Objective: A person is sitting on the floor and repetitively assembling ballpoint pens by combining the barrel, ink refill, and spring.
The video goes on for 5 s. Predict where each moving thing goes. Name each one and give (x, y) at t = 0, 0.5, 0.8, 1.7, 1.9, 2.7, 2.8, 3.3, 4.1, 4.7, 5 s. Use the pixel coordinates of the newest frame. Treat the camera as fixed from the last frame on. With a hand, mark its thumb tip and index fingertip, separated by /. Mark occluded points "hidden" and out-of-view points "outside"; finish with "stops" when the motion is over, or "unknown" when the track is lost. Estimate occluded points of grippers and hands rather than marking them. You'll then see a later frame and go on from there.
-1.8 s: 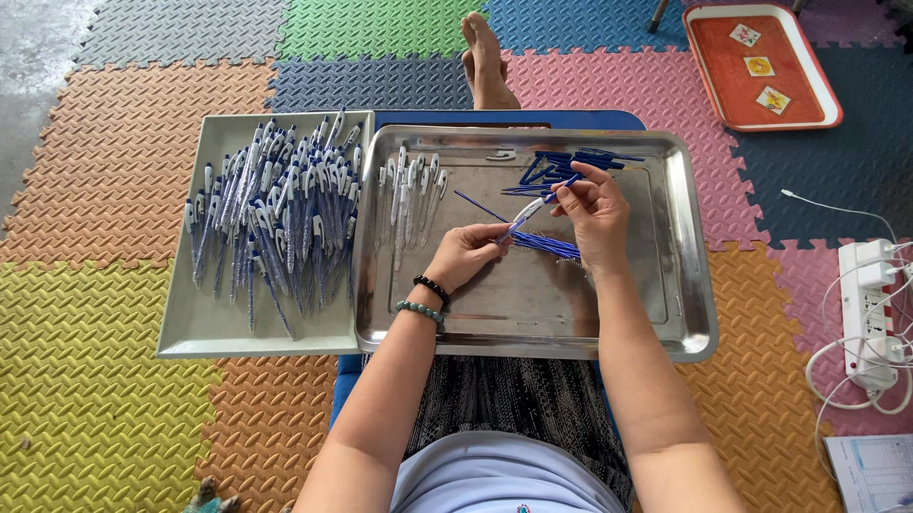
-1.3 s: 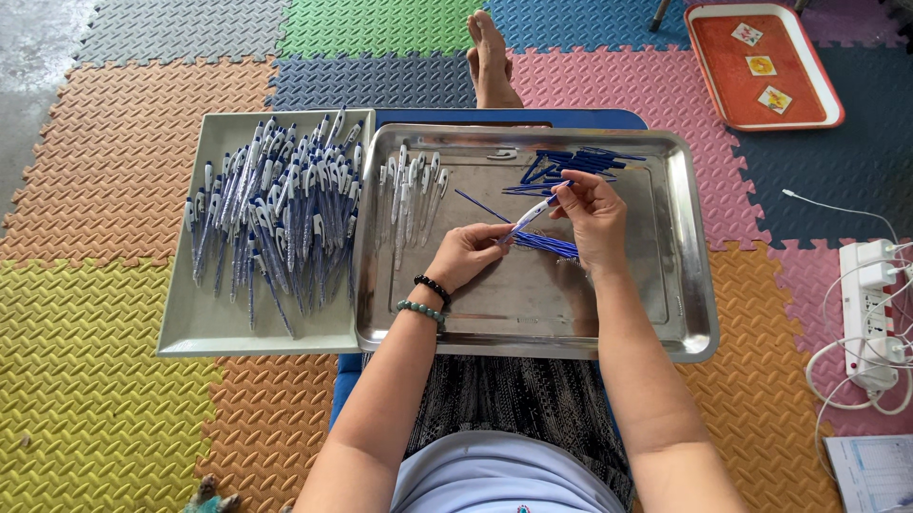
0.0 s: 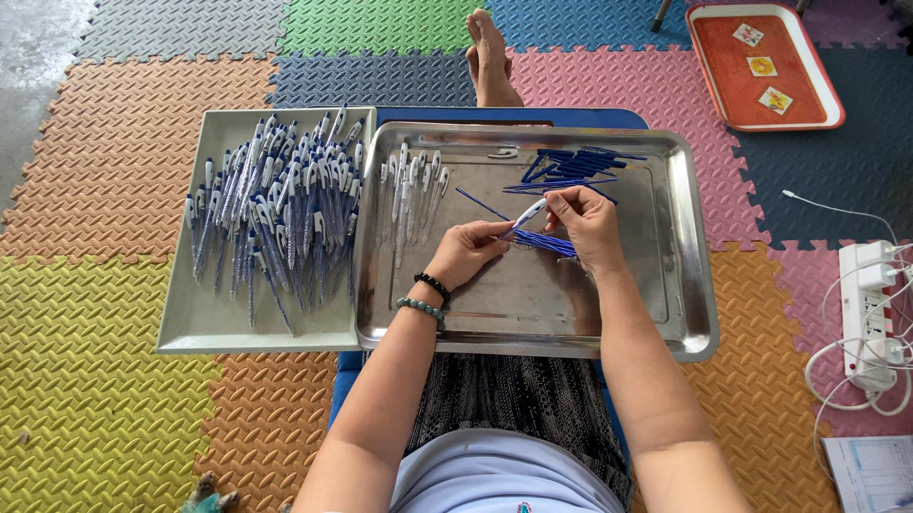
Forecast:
clear pen barrel with white clip: (521, 219) (522, 220) (521, 217) (307, 185) (286, 216) hidden hidden hidden hidden hidden hidden
clear pen barrel with white clip: hidden hidden hidden hidden hidden (425, 190) (425, 186) (465, 198) (506, 222) (504, 220) (500, 217)
left hand: (510, 246)/(513, 222) (512, 247)/(515, 224) (508, 243)/(511, 220) (324, 205)/(314, 190) (302, 219)/(287, 198) (434, 224)/(429, 220) (429, 224)/(432, 220) (460, 220)/(459, 208) (494, 240)/(504, 228) stops
right hand: (546, 193)/(545, 197) (549, 192)/(550, 201) (548, 190)/(548, 191) (528, 217)/(531, 212) (529, 217)/(532, 213) (525, 319)/(526, 308) (524, 326)/(524, 313) (525, 280)/(528, 273) (545, 173)/(549, 171) (528, 190)/(533, 187) (529, 186)/(531, 185)

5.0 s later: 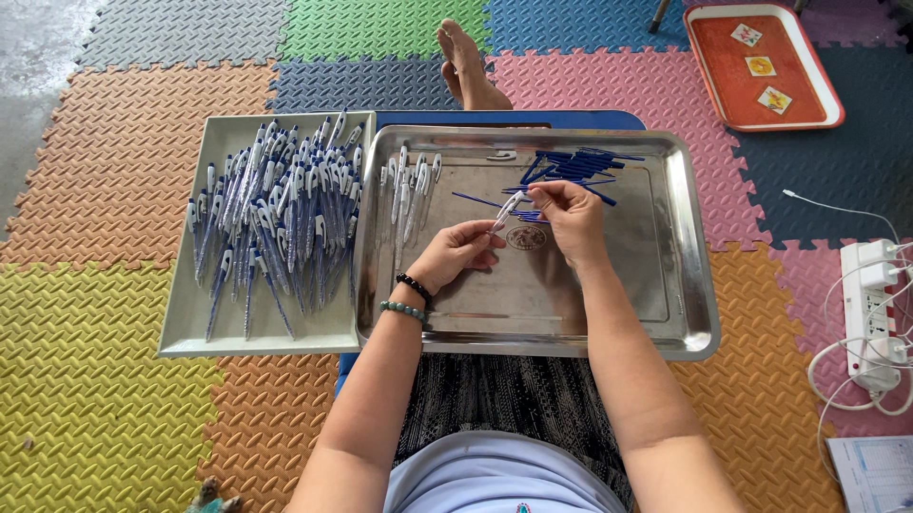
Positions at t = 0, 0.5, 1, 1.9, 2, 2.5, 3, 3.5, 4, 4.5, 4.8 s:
blue ink refill: hidden (540, 212) (536, 215) (557, 187) (556, 188) (550, 197) (515, 217) (499, 227) (490, 222) stops
right hand: (527, 188)/(529, 186) (566, 208)/(569, 206) (555, 216)/(562, 215) (605, 170)/(610, 154) (600, 169)/(605, 152) (575, 179)/(584, 155) (533, 192)/(546, 186) (533, 191)/(533, 190) (597, 205)/(610, 200) (599, 182)/(595, 174) (596, 171)/(588, 177)

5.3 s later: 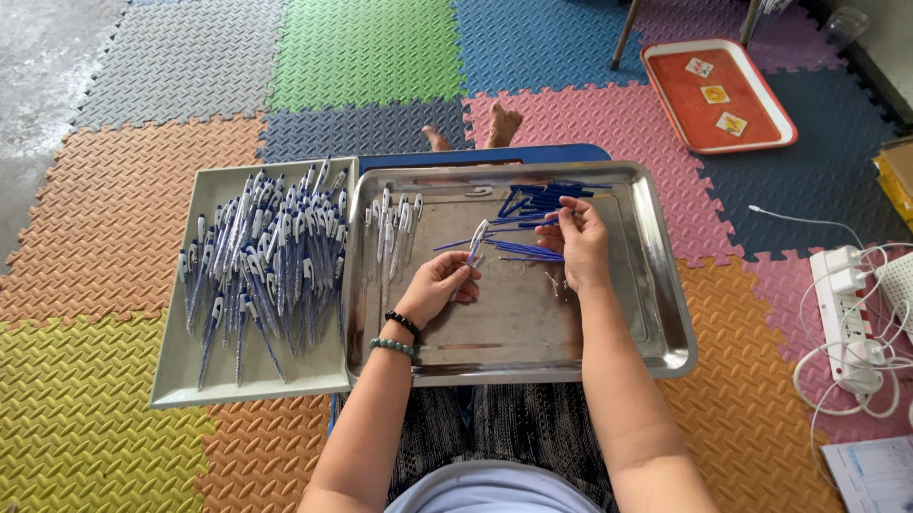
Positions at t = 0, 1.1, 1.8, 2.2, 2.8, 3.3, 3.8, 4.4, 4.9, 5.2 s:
clear pen barrel with white clip: (474, 248) (488, 260) stops
blue pen plunger: (558, 214) (534, 218) (527, 224) (525, 228) (518, 232) stops
left hand: (468, 268)/(474, 257) (479, 280)/(483, 267) (481, 282)/(485, 268) (482, 283)/(486, 269) (479, 281)/(483, 268) stops
right hand: (567, 207)/(564, 202) (532, 222)/(544, 200) (523, 222)/(537, 203) (517, 227)/(532, 211) (523, 224)/(529, 214) (524, 222)/(530, 215) (526, 221)/(533, 213) (522, 225)/(524, 215) (516, 231)/(518, 218) (505, 232)/(512, 228)

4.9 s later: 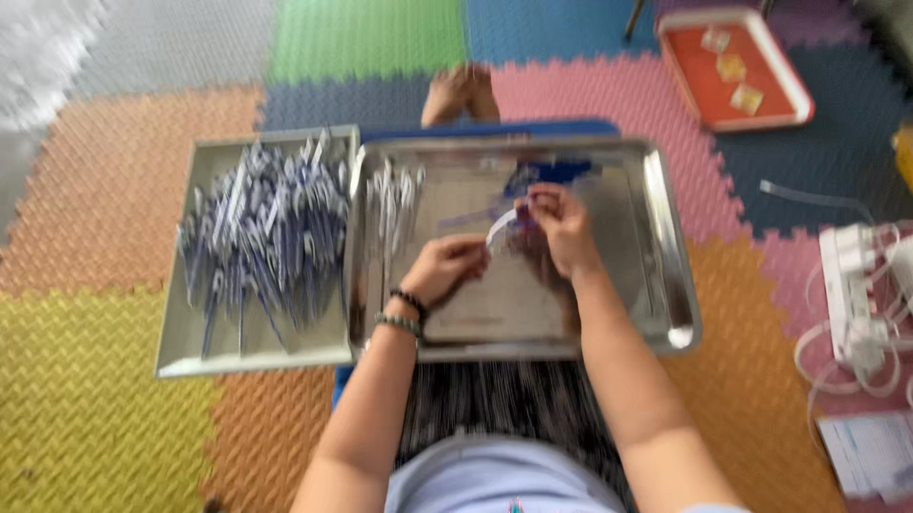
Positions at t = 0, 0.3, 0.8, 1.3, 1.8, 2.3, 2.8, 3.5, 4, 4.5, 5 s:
clear pen barrel with white clip: (494, 234) (495, 234) (495, 232) (493, 237) (494, 238) (430, 193) (289, 217) hidden hidden hidden hidden
clear pen barrel with white clip: hidden hidden hidden hidden hidden hidden (388, 214) (388, 214) (390, 213) (475, 223) (490, 236)
left hand: (481, 254)/(487, 242) (478, 250)/(487, 241) (480, 253)/(486, 240) (480, 255)/(485, 241) (483, 258)/(485, 241) (431, 216)/(427, 190) (308, 235)/(291, 222) (401, 239)/(389, 220) (400, 238)/(381, 214) (480, 239)/(475, 216) (491, 256)/(489, 232)
right hand: (522, 204)/(524, 191) (510, 205)/(518, 201) (525, 201)/(519, 200) (515, 209)/(512, 213) (515, 208)/(515, 216) (515, 206)/(519, 204) (562, 239)/(565, 232) (561, 250)/(565, 246) (520, 234)/(513, 226) (526, 228)/(522, 227) (532, 205)/(534, 212)

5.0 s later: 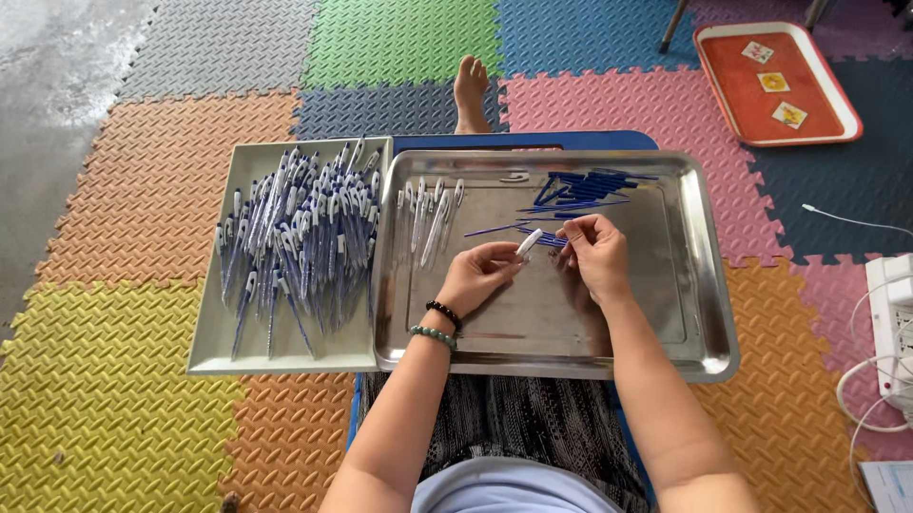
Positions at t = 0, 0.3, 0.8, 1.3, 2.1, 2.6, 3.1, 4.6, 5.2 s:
clear pen barrel with white clip: (521, 249) (523, 250) (526, 253) (498, 234) (497, 236) (514, 249) (523, 254) (514, 247) (521, 251)
blue ink refill: hidden hidden hidden hidden (563, 236) (601, 217) (573, 228) (509, 250) hidden
blue pen plunger: (571, 215) (571, 215) (571, 215) (571, 215) (571, 215) (571, 215) hidden (577, 219) (555, 232)
left hand: (521, 270)/(519, 245) (522, 272)/(520, 252) (525, 274)/(523, 255) (496, 247)/(502, 234) (496, 247)/(496, 235) (509, 261)/(509, 248) (517, 264)/(516, 253) (509, 258)/(510, 248) (517, 263)/(518, 252)
right hand: (565, 219)/(567, 227) (565, 215)/(566, 225) (547, 227)/(551, 234) (610, 211)/(610, 215) (563, 235)/(569, 233) (614, 207)/(620, 214) (584, 214)/(599, 203) (578, 216)/(577, 214) (561, 222)/(561, 218)

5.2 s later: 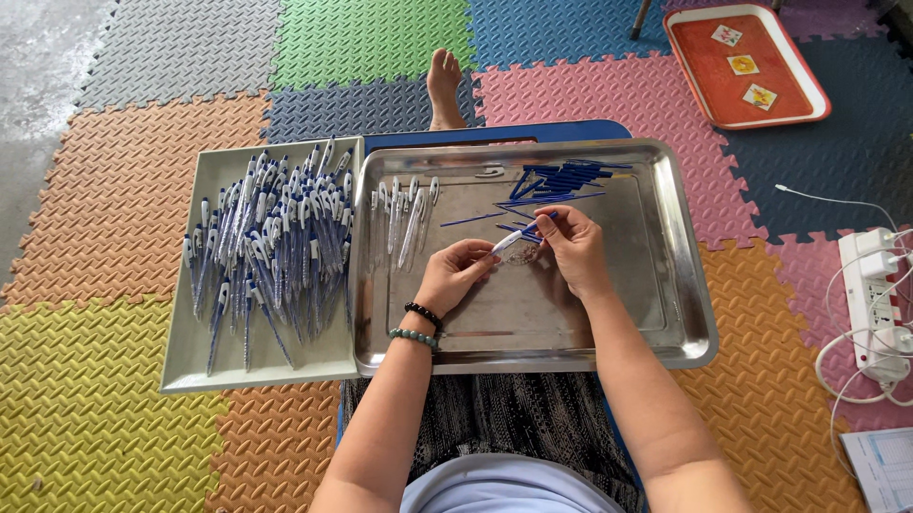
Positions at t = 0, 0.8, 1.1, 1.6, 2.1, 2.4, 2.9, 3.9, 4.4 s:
clear pen barrel with white clip: (499, 247) (502, 248) (502, 250) (505, 249) (502, 247) (502, 245) (503, 247) (505, 245) (361, 214)
left hand: (496, 259)/(496, 247) (493, 259)/(499, 248) (498, 264)/(500, 247) (497, 263)/(499, 247) (496, 259)/(499, 248) (496, 258)/(499, 247) (495, 261)/(498, 248) (496, 259)/(498, 245) (361, 224)/(362, 200)
right hand: (537, 215)/(538, 211) (536, 214)/(538, 210) (535, 217)/(546, 222) (531, 220)/(535, 216) (523, 224)/(517, 228) (527, 223)/(524, 220) (520, 227)/(520, 234) (532, 222)/(529, 223) (532, 218)/(532, 221)

